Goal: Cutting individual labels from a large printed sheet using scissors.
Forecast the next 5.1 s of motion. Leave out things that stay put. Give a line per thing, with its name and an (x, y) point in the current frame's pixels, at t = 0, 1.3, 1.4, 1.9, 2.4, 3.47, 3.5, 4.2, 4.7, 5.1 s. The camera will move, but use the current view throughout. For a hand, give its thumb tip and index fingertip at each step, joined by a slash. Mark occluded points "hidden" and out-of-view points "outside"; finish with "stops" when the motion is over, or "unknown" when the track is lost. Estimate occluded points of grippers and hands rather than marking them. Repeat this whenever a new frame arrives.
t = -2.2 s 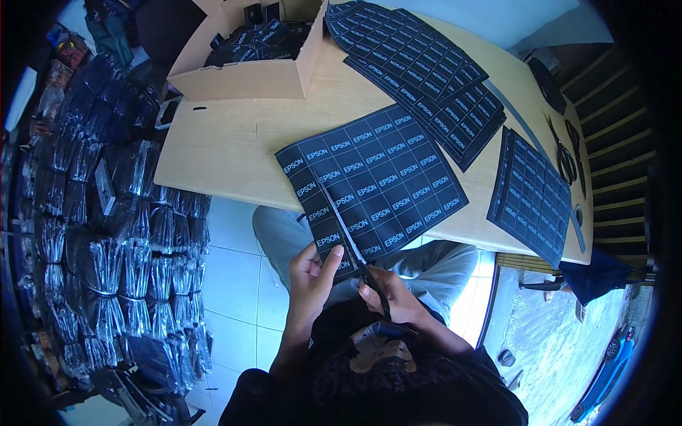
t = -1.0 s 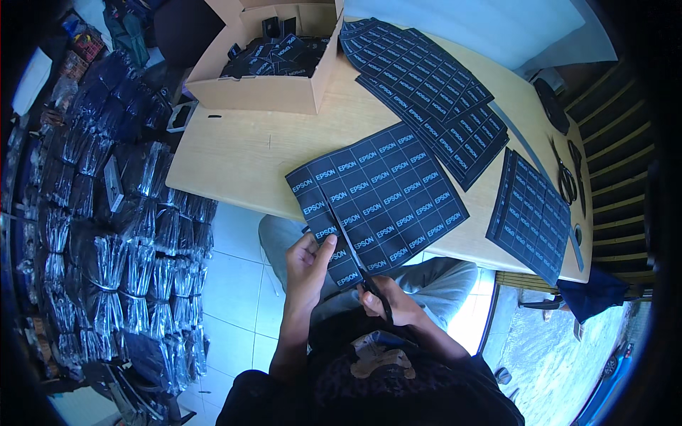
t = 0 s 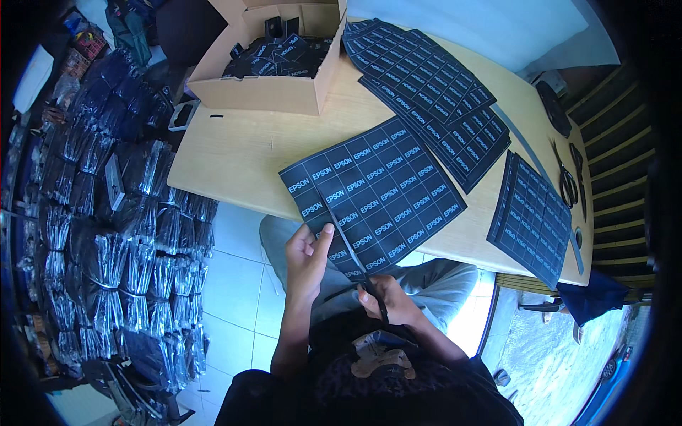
black-handled scissors: (360, 268) (350, 258) (351, 258) (352, 256) (341, 244) (341, 238) (341, 238) (337, 239) stops
black EPSON label sheet: (373, 195) (368, 193) (369, 193) (368, 190) (361, 189) (355, 179) stops
left hand: (329, 226)/(331, 226) (326, 235)/(330, 229) (326, 236)/(330, 229) (323, 226)/(328, 222) (316, 227)/(321, 224) (290, 205)/(294, 215) (290, 205)/(294, 215) (290, 205)/(297, 207) (287, 206)/(293, 218) (286, 206)/(293, 214)
right hand: (362, 294)/(363, 299) (356, 286)/(352, 285) (356, 285)/(353, 286) (356, 285)/(350, 282) (346, 275)/(344, 271) (360, 264)/(366, 275) (359, 264)/(368, 274) (359, 270)/(364, 274) (354, 265)/(361, 271) (352, 263)/(362, 273)

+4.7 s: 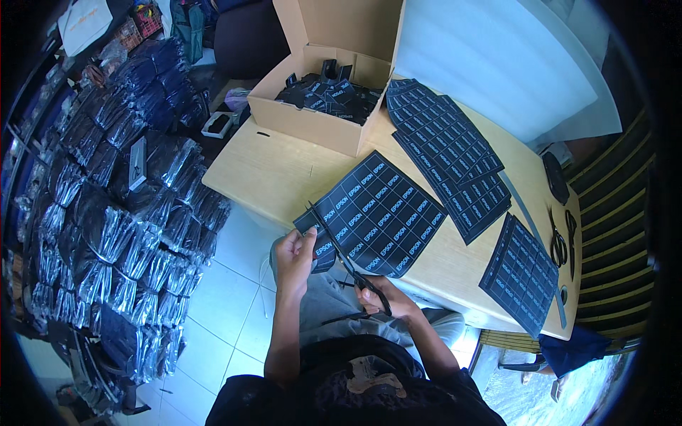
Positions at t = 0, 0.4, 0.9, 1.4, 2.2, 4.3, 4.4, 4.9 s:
black-handled scissors: (348, 266) (348, 265) (347, 265) (348, 269) (366, 275) (420, 289) (425, 289) (434, 297)
black EPSON label sheet: (375, 215) (375, 215) (374, 214) (374, 214) (374, 214) (393, 221) (403, 227) (424, 243)
black EPSON label strip: hidden hidden (318, 246) (315, 245) (311, 235) (294, 167) stops
left hand: (312, 229)/(315, 240) (312, 228)/(316, 237) (310, 227)/(307, 246) (307, 227)/(303, 246) (308, 226)/(311, 226) (388, 257)/(387, 220) (392, 265)/(399, 231) (399, 263)/(416, 239)
right hand: (363, 290)/(365, 299) (360, 289)/(365, 300) (359, 288)/(370, 301) (354, 289)/(366, 305) (379, 319)/(375, 320) (417, 339)/(411, 320) (421, 338)/(414, 320) (424, 339)/(420, 324)

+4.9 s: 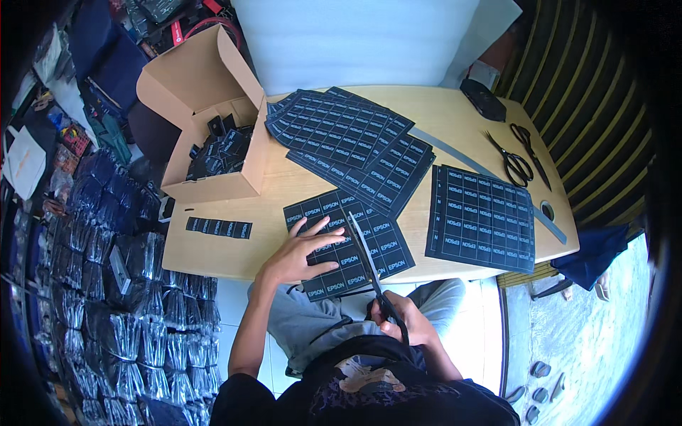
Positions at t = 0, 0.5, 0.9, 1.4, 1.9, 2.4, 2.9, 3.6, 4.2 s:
black-handled scissors: (377, 288) (391, 332) (376, 344) (357, 332) (353, 332) stops
left hand: (335, 268)/(342, 240) (302, 295)/(299, 290) (317, 291)/(316, 297) (323, 293)/(321, 297) (328, 297)/(327, 294) (330, 294)/(332, 295) stops
right hand: (379, 331)/(378, 316) (400, 372)/(409, 361) (383, 380)/(393, 373) (363, 368)/(365, 367) (355, 364)/(358, 363) (356, 361)/(356, 358) (355, 360)/(355, 356) (352, 357)/(356, 361) (351, 356)/(354, 365)

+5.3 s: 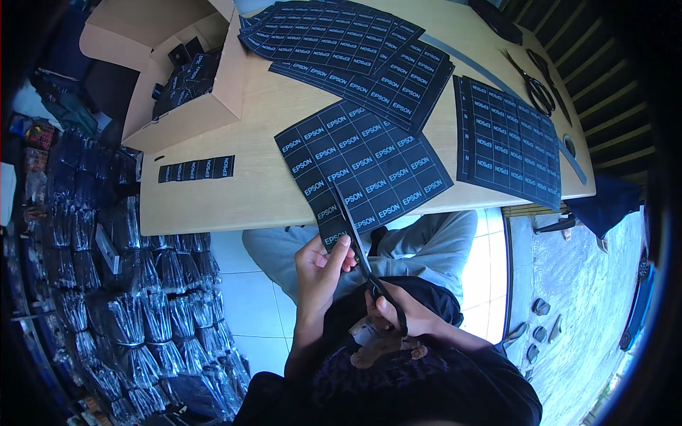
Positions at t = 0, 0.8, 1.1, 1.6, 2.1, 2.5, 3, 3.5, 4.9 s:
black-handled scissors: (365, 266) (363, 249) (364, 248) (362, 247) (357, 234) (354, 229) (354, 227) (354, 225) (350, 210)
left hand: (346, 238)/(349, 241) (352, 245)/(352, 244) (351, 245)/(351, 245) (350, 245)/(350, 245) (349, 249)/(351, 250) (348, 246)/(350, 246) (350, 249)/(351, 246) (355, 256)/(357, 254) (360, 271)/(362, 269)
right hand: (384, 303)/(373, 306) (372, 278)/(373, 290) (371, 276)/(369, 290) (368, 276)/(369, 290) (365, 259)/(357, 272) (363, 253)/(359, 275) (369, 245)/(357, 276) (359, 243)/(354, 268) (364, 230)/(371, 252)

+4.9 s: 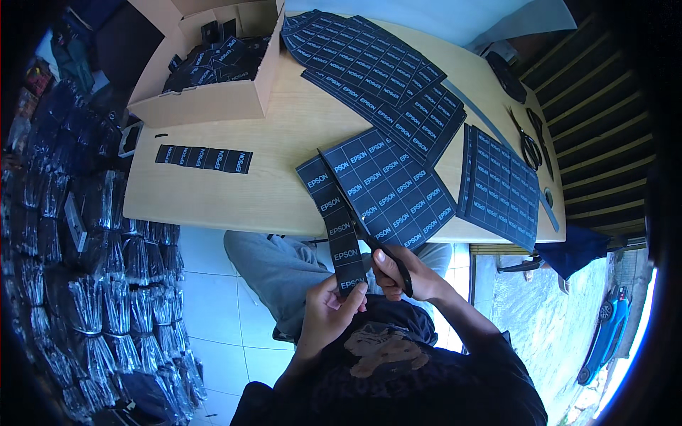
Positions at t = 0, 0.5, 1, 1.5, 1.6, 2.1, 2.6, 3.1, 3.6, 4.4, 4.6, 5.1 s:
black-handled scissors: (362, 229) (362, 228) (362, 229) (360, 229) (361, 229) (360, 228) (360, 228) (356, 228) (359, 233) (426, 235) (429, 253) (438, 270)
black EPSON label sheet: (382, 193) (379, 190) (379, 190) (377, 186) (378, 187) (377, 186) (377, 185) (378, 183) (378, 183) (373, 182) (371, 184) (361, 191)
black EPSON label strip: hidden hidden hidden hidden hidden hidden (322, 207) (307, 201) (222, 156) stops
left hand: (365, 288)/(364, 286) (355, 282)/(350, 280) (303, 173)/(290, 157) (302, 171)/(300, 171) (301, 170)/(299, 171) (300, 168)/(299, 173) (299, 169)/(298, 173) (284, 162)/(284, 165) (174, 143)/(170, 143) (389, 243)/(392, 258) (392, 251)/(394, 264) (357, 251)/(362, 250)
right hand: (379, 249)/(372, 271) (379, 251)/(375, 273) (379, 247)/(372, 268) (381, 246)/(382, 271) (380, 247)/(383, 272) (380, 248)/(386, 272) (381, 250)/(393, 275) (376, 255)/(387, 275) (366, 271)/(374, 269) (419, 284)/(420, 277) (415, 295)/(427, 288) (441, 316)/(425, 307)

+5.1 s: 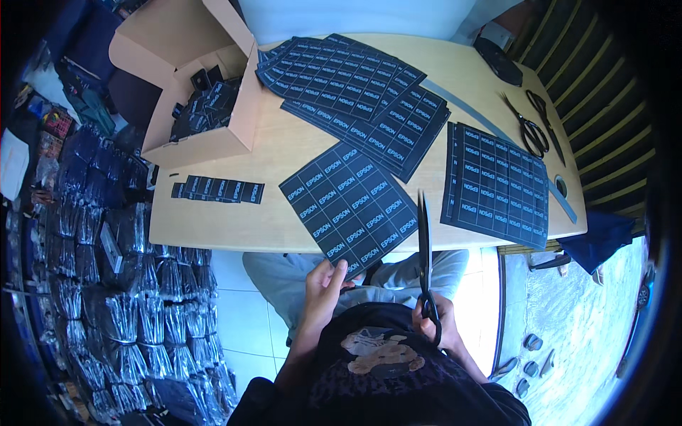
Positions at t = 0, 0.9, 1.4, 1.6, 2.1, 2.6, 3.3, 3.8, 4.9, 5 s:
black-handled scissors: (425, 279) (393, 313) (384, 307) (383, 306) (383, 307) (383, 309) (383, 314) (380, 308) (369, 294) (368, 294)
left hand: (343, 264)/(352, 262) (347, 267)/(347, 265) (349, 272)/(349, 269) (349, 271)/(349, 268) (350, 271)/(348, 268) (350, 270)/(347, 268) (349, 270)/(348, 270) (346, 269)/(345, 268) (350, 274)/(350, 275) (350, 275)/(351, 276)
right hand: (424, 326)/(417, 316) (399, 347)/(403, 342) (388, 338)/(390, 335) (389, 339)/(390, 335) (389, 337)/(391, 337) (387, 334)/(388, 337) (384, 334)/(388, 340) (381, 341)/(390, 336) (380, 323)/(377, 324) (380, 320)/(377, 325)

